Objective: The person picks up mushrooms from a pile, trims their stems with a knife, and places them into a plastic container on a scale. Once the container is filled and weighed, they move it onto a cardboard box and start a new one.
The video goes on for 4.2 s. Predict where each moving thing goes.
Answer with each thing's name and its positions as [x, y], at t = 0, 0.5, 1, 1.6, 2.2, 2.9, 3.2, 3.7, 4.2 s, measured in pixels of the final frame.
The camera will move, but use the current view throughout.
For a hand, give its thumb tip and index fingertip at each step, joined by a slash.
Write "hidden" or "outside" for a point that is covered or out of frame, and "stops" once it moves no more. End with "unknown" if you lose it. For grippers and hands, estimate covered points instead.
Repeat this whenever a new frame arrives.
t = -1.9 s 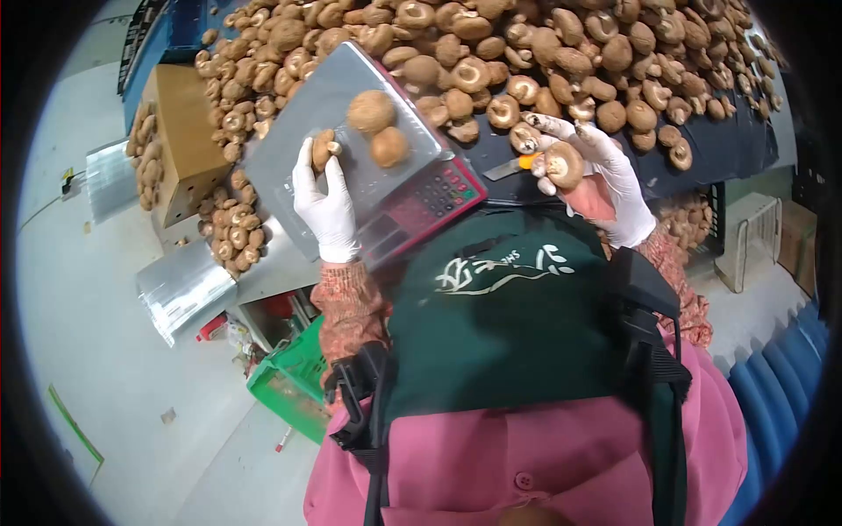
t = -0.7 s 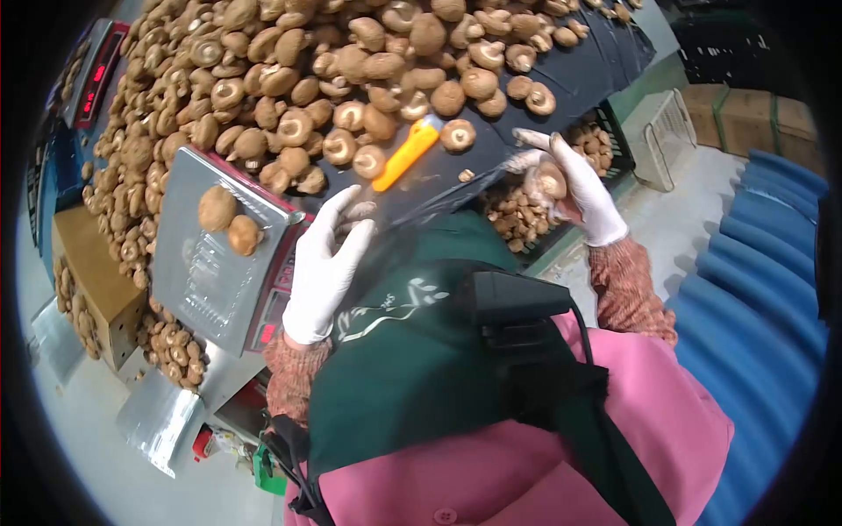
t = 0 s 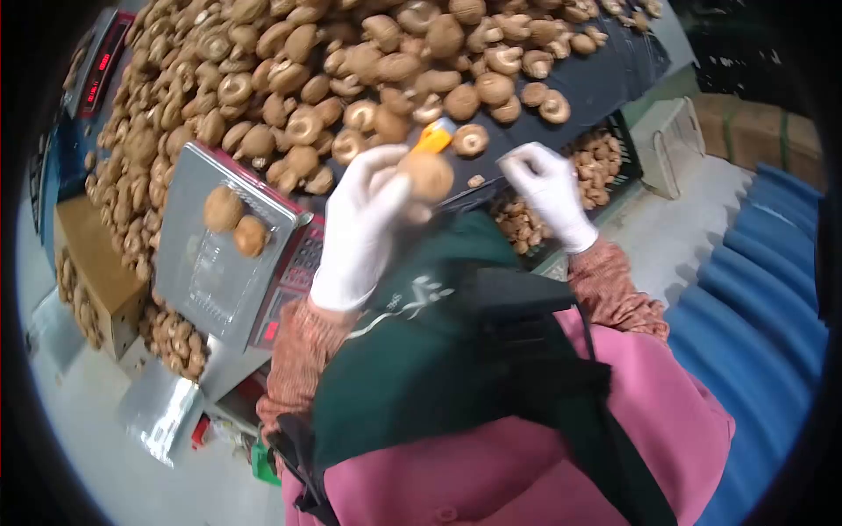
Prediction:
small pale mushroom: [425, 175] [413, 168] [417, 168] [363, 192] [227, 273] stops
brown mushroom: [555, 107] [564, 102] [552, 106] [427, 157] [247, 242] [309, 250] hidden hidden hidden
brown mushroom: [495, 88] [495, 88] [495, 88] [495, 88] [495, 88] [495, 88] [495, 88] [502, 98] [501, 67]
left hand: [403, 178]/[404, 151] [387, 173]/[397, 144] [412, 189]/[408, 149] [371, 230]/[334, 163] [237, 285]/[204, 276] [312, 275]/[261, 235] [305, 254]/[272, 216] [338, 233]/[321, 191] [362, 228]/[346, 187]
right hand: [507, 160]/[509, 167] [560, 114]/[570, 88] [562, 118]/[565, 95] [443, 178]/[446, 105] [268, 208]/[261, 209] [340, 246]/[327, 210] [531, 162]/[538, 133] [496, 118]/[515, 83] [539, 132]/[548, 104]

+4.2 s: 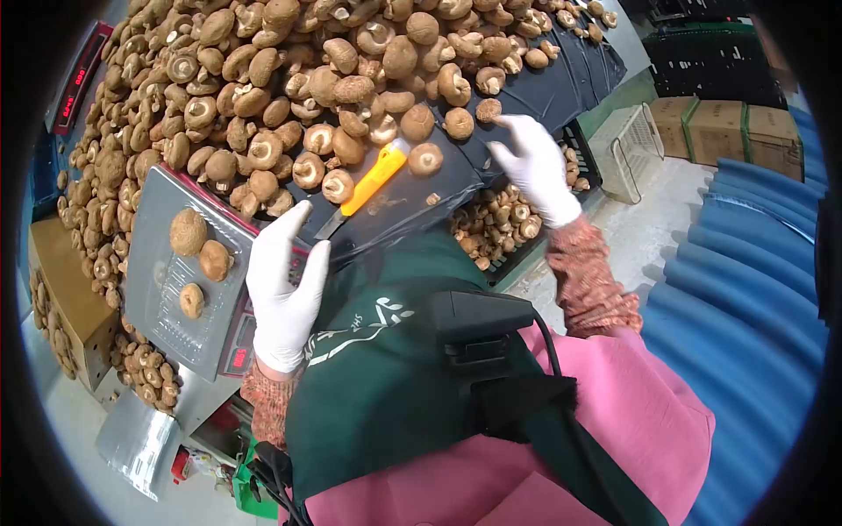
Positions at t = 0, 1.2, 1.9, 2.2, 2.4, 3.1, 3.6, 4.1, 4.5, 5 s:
brown mushroom: [425, 159] [425, 159] [424, 159] [435, 152] [396, 194] [324, 219] [207, 307] [171, 314] [171, 283] [182, 267]
brown mushroom: [417, 122] [417, 122] [417, 122] [417, 122] [417, 122] [422, 113] [296, 146] [185, 287] [175, 259] [335, 182]
left hand: [322, 248]/[304, 209] [315, 259]/[303, 224] [335, 254]/[323, 216] [354, 240]/[343, 197] [398, 224]/[384, 164] [337, 248]/[306, 195] [230, 320]/[184, 300] [191, 316]/[153, 313] [193, 287]/[156, 275] [190, 294]/[152, 288]
right hand: [492, 147]/[500, 119] [517, 108]/[489, 114] [425, 174]/[425, 139] [453, 150]/[428, 150] [403, 195]/[386, 190] [454, 108]/[416, 107] [321, 128]/[289, 143] [200, 313]/[166, 282] [172, 235]/[162, 253] [340, 189]/[331, 159]

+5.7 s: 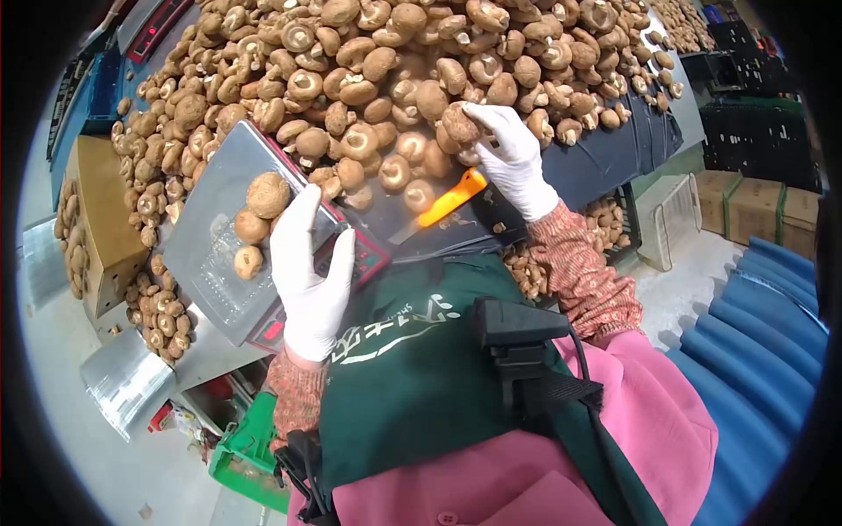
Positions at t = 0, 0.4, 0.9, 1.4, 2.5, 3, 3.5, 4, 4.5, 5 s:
speckled brown mushroom: [460, 124] [456, 179] hidden hidden hidden hidden hidden hidden hidden hidden
long-stemmed brown mushroom: hidden [540, 127] [540, 127] [518, 99] [239, 233] [223, 250] stops
brown mushroom: hidden hidden hidden hidden hidden hidden [364, 131] [285, 229] [233, 292] [234, 292]
left hand: [348, 235]/[314, 191] [466, 211]/[438, 146] [471, 245]/[465, 196] [461, 215]/[454, 179] [266, 241]/[188, 233] [228, 255]/[208, 252] [243, 253]/[214, 232] [315, 242]/[261, 212] [252, 290]/[217, 293] [234, 309]/[194, 313]
right hand: [480, 139]/[467, 107] [470, 192]/[466, 151] [562, 199]/[558, 177] [508, 123]/[526, 68] [431, 208]/[415, 143] [432, 168]/[427, 134] [385, 123]/[374, 129] [348, 192]/[338, 196] [445, 138]/[433, 128] [424, 116]/[402, 83]

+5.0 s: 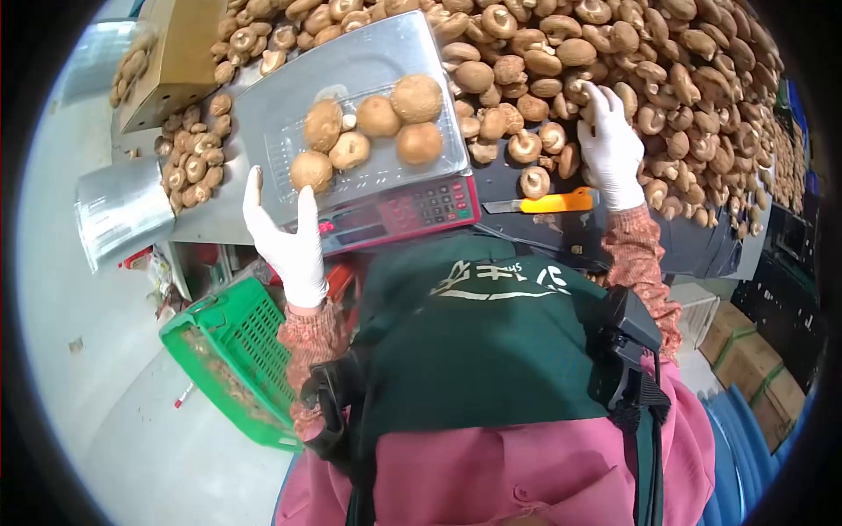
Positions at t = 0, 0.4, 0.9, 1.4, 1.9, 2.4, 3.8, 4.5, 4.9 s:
large brown mushroom: hidden [539, 142] [461, 186] [270, 147] [283, 139] [277, 131] stops
cracked-cap mushroom: hidden hidden hidden hidden hidden [614, 112] [366, 163] stops
left hand: [306, 191]/[255, 173] [411, 209]/[385, 167] [474, 223]/[435, 160] [294, 154]/[248, 146] [283, 148]/[266, 136] [271, 171]/[237, 150] [225, 204]/[203, 186] [257, 203]/[234, 179] [256, 213]/[229, 190]
right hand: [585, 122]/[589, 83] [574, 116]/[543, 117] [481, 152]/[476, 176] [521, 144]/[493, 150] [616, 148]/[633, 120] [654, 122]/[608, 96] [583, 185]/[585, 165] [561, 180]/[563, 172] [552, 145]/[544, 136]

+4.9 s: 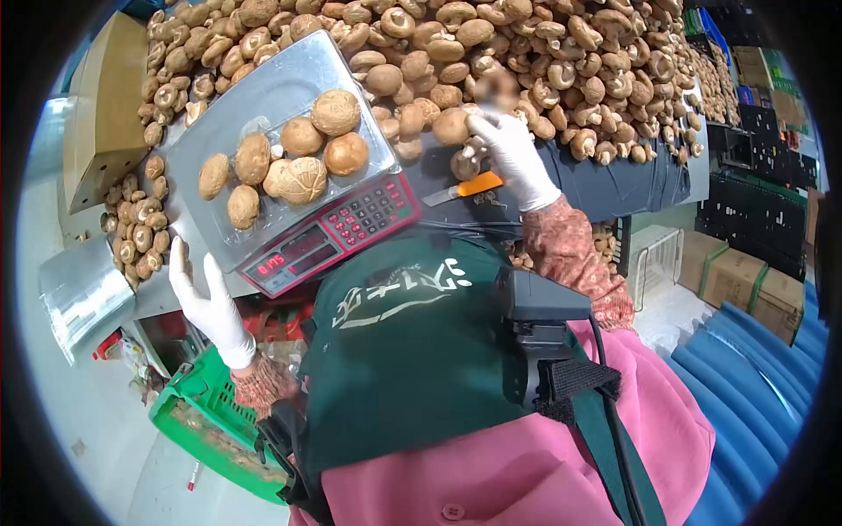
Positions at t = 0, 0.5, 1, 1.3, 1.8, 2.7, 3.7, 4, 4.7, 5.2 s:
brown mushroom: [243, 206] [243, 206] [234, 209] [228, 208] [221, 216] [201, 223] hidden hidden hidden hidden
brown mushroom: [453, 126] [409, 137] [261, 208] [263, 200] [257, 198] stops
light brown mushroom: hidden hidden hidden hidden hidden hidden [459, 162] [418, 164] [224, 206] [232, 209]
left hand: [206, 258]/[176, 241] [219, 257]/[182, 240] [250, 226]/[215, 214] [243, 232]/[213, 220] [243, 226]/[201, 213] [213, 241]/[180, 217] [211, 254]/[192, 227] [318, 233]/[285, 183] [230, 215]/[195, 208] [208, 189]/[189, 157]
right hand: [470, 120]/[461, 116] [418, 158]/[408, 104] [265, 229]/[237, 199] [272, 211]/[240, 180] [266, 217]/[240, 190] [265, 213]/[233, 192] [465, 155]/[466, 155] [429, 161]/[415, 152] [422, 152]/[415, 129] [428, 156]/[420, 135]

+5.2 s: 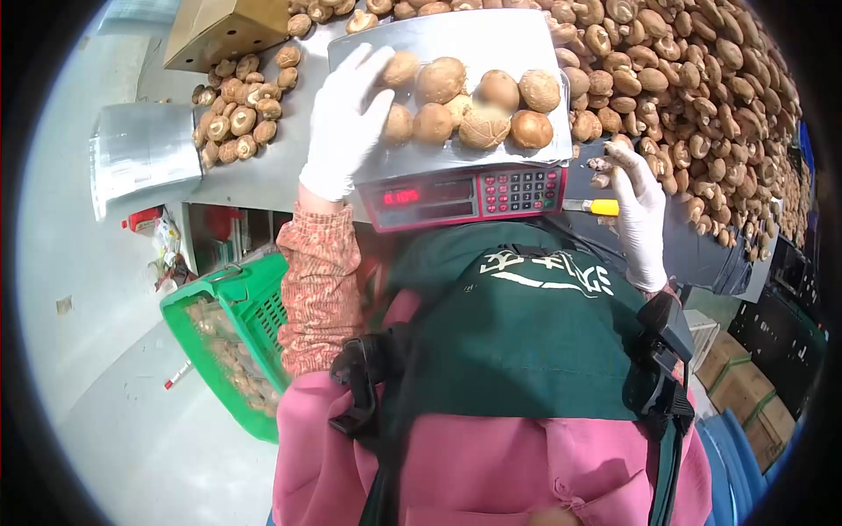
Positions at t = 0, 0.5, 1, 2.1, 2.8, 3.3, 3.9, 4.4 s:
clear plastic tray: [467, 108] [467, 108] [467, 108] [468, 110] [280, 21] outside outside outside
clear plastic tray: [145, 156] [145, 156] [145, 156] [145, 156] [145, 156] [145, 156] [143, 154] [380, 73]
small pale mushroom: [459, 108] [459, 108] [459, 108] [459, 108] [255, 27] hidden hidden hidden
brown mushroom: [497, 91] [497, 91] [497, 91] [497, 91] outside hidden hidden hidden
long-stemmed brown mushroom: [441, 79] [441, 79] [441, 79] [441, 79] [245, 13] hidden hidden hidden
large brown mushroom: [399, 70] [396, 83] [397, 79] [404, 76] [228, 26] hidden hidden hidden
cracked-cap mushroom: [484, 126] [484, 126] [484, 126] [484, 126] [267, 27] outside hidden hidden
brown mushroom: [433, 124] [433, 124] [433, 124] [433, 124] [236, 45] hidden hidden hidden
light brown mushroom: [396, 124] [396, 124] [396, 124] [396, 124] [218, 58] hidden hidden hidden
left hand: [390, 92]/[384, 51] [399, 103]/[374, 99] [415, 96]/[387, 56] [365, 121]/[363, 114] [208, 62]/[212, 58] [107, 139]/[91, 137] [115, 195]/[112, 199] [330, 132]/[343, 122]
right hand: [613, 167]/[607, 146] [606, 174]/[598, 155] [610, 171]/[603, 153] [580, 131]/[573, 121] outside outside outside [700, 214]/[696, 197]

